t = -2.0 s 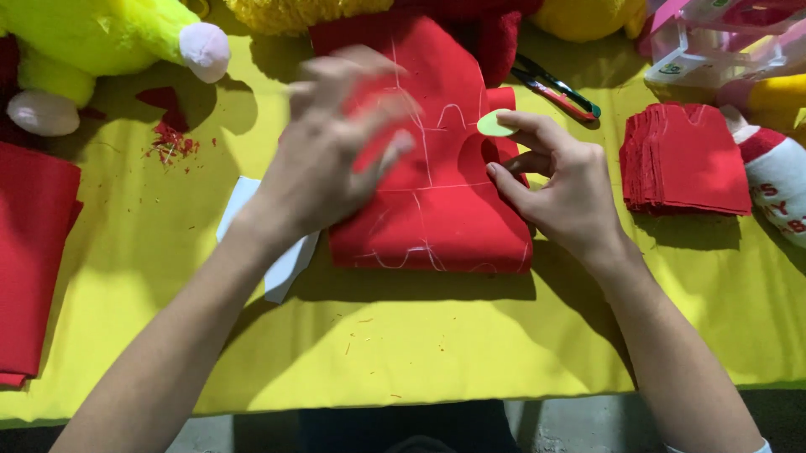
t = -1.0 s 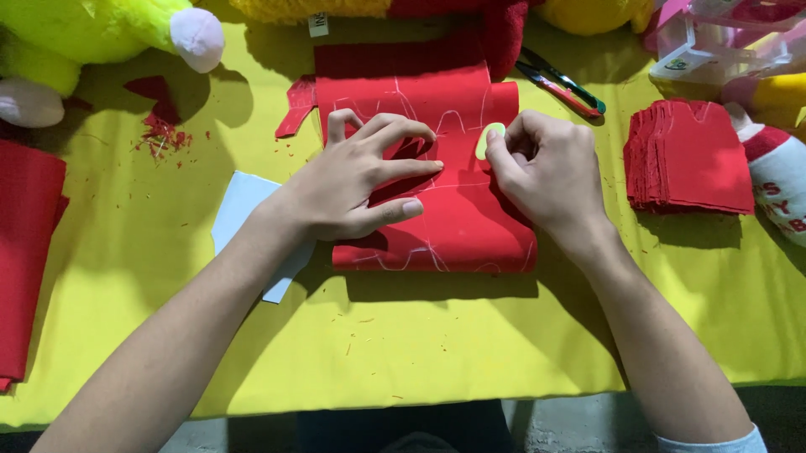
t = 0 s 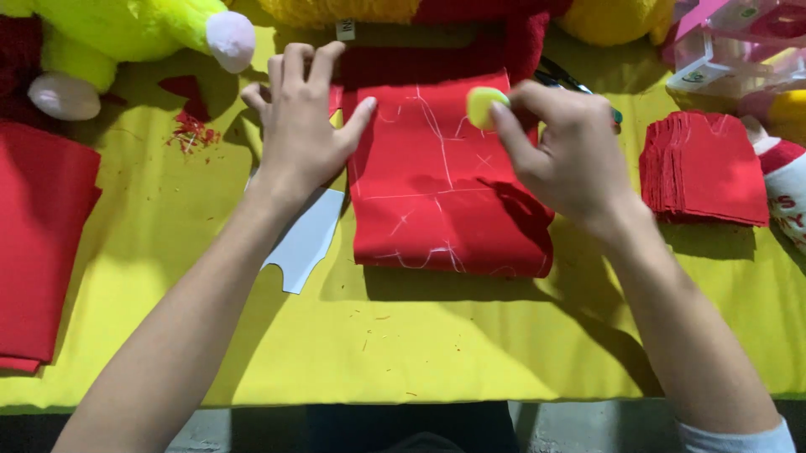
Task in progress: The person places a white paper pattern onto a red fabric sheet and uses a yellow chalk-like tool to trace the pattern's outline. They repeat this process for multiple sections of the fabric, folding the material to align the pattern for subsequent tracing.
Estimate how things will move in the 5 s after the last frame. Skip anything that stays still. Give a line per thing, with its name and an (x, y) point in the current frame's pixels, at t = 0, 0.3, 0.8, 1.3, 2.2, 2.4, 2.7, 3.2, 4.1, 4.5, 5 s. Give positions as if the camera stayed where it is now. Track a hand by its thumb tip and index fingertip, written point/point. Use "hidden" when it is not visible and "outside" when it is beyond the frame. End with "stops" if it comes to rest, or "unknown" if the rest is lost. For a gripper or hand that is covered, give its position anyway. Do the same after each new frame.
yellow round tailor's chalk: (486, 107) (400, 54) (361, 53) (573, 126) (573, 133) (573, 135) (573, 137) (572, 108) (540, 120) (644, 123) outside
white paper pattern: (300, 235) (300, 235) (300, 235) (300, 235) (300, 235) (300, 235) (300, 235) (300, 235) (271, 232) (550, 200) (783, 156)
left hand: (370, 100)/(342, 49) (375, 105)/(338, 62) (377, 105)/(338, 73) (387, 111)/(338, 67) (427, 134)/(400, 28) (443, 192)/(449, 89) (422, 174)/(440, 100) (315, 85)/(326, 53) (274, 265)/(296, 216) (528, 207)/(536, 221) (668, 222)/(752, 161)
right hand: (494, 108)/(509, 131) (405, 41)/(427, 77) (364, 44)/(406, 63) (578, 123)/(587, 158) (512, 125)/(512, 99) (512, 121)/(507, 112) (556, 156)/(568, 129) (589, 99)/(583, 101) (558, 102)/(548, 109) (656, 97)/(630, 99) outside

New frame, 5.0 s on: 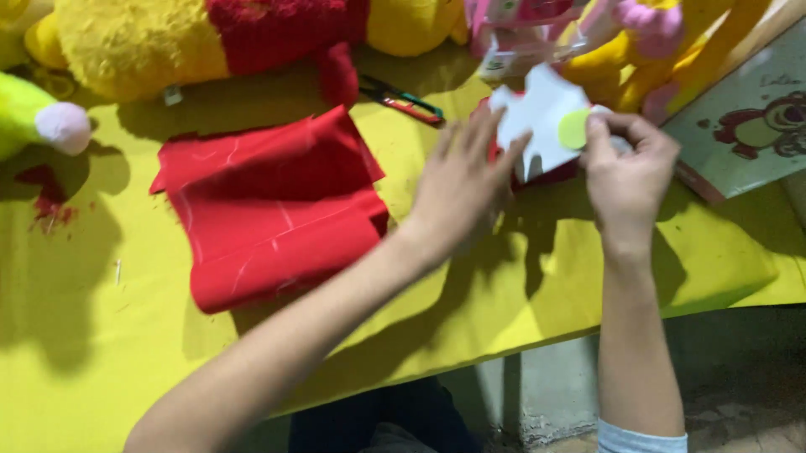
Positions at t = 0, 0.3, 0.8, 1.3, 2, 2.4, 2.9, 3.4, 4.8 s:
red fabric sheet with chalk outlines: (275, 204) (275, 204) (275, 204) (275, 204) (275, 204) (275, 204) (275, 204) (275, 212) (341, 247)
yellow round tailor's chalk: (576, 128) (548, 153) (549, 144) (535, 165) (551, 243) (535, 226) stops
white paper pattern: (542, 120) (522, 139) (519, 135) (503, 160) (529, 247) stops
left hand: (496, 191)/(529, 128) (534, 204)/(523, 161) (525, 207)/(525, 150) (450, 216)/(496, 142) (504, 287)/(516, 239) (513, 286)/(513, 226) (511, 291)/(523, 237) (282, 163)/(266, 121) (270, 260)/(267, 282)
right hand: (591, 115)/(585, 120) (565, 144)/(563, 143) (561, 137)/(565, 138) (546, 159)/(542, 157) (558, 237)/(567, 241) (536, 219)/(555, 215) (549, 215)/(564, 206) (352, 251)/(368, 252) (413, 208)/(426, 176)

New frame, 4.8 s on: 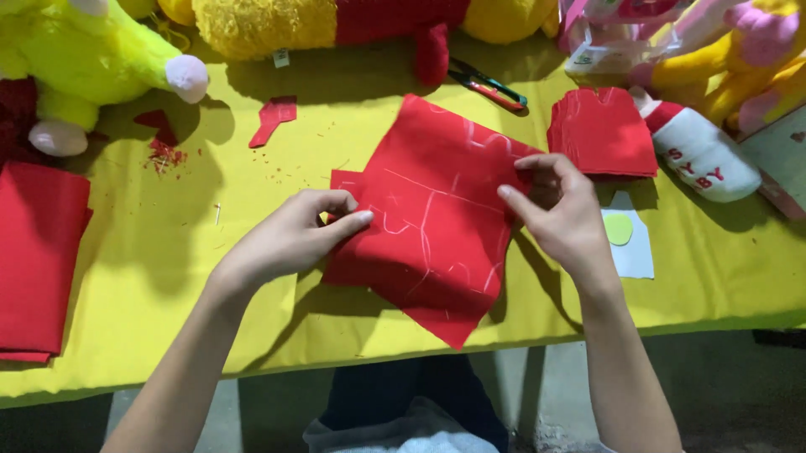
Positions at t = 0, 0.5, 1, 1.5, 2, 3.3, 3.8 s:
red fabric sheet with chalk outlines: (435, 216) (386, 160) (378, 164) (388, 176) (397, 206) (382, 185) (390, 187)
left hand: (365, 221)/(357, 241) (290, 185)/(309, 202) (379, 300)/(356, 249) (301, 258)/(322, 232) (326, 248)/(296, 219) (297, 69)/(280, 52) (323, 103)/(278, 44)
right hand: (501, 190)/(517, 161) (452, 68)/(460, 44) (440, 192)/(455, 201) (487, 185)/(482, 186) (503, 256)/(493, 222) (415, 91)/(415, 93) (480, 87)/(477, 76)

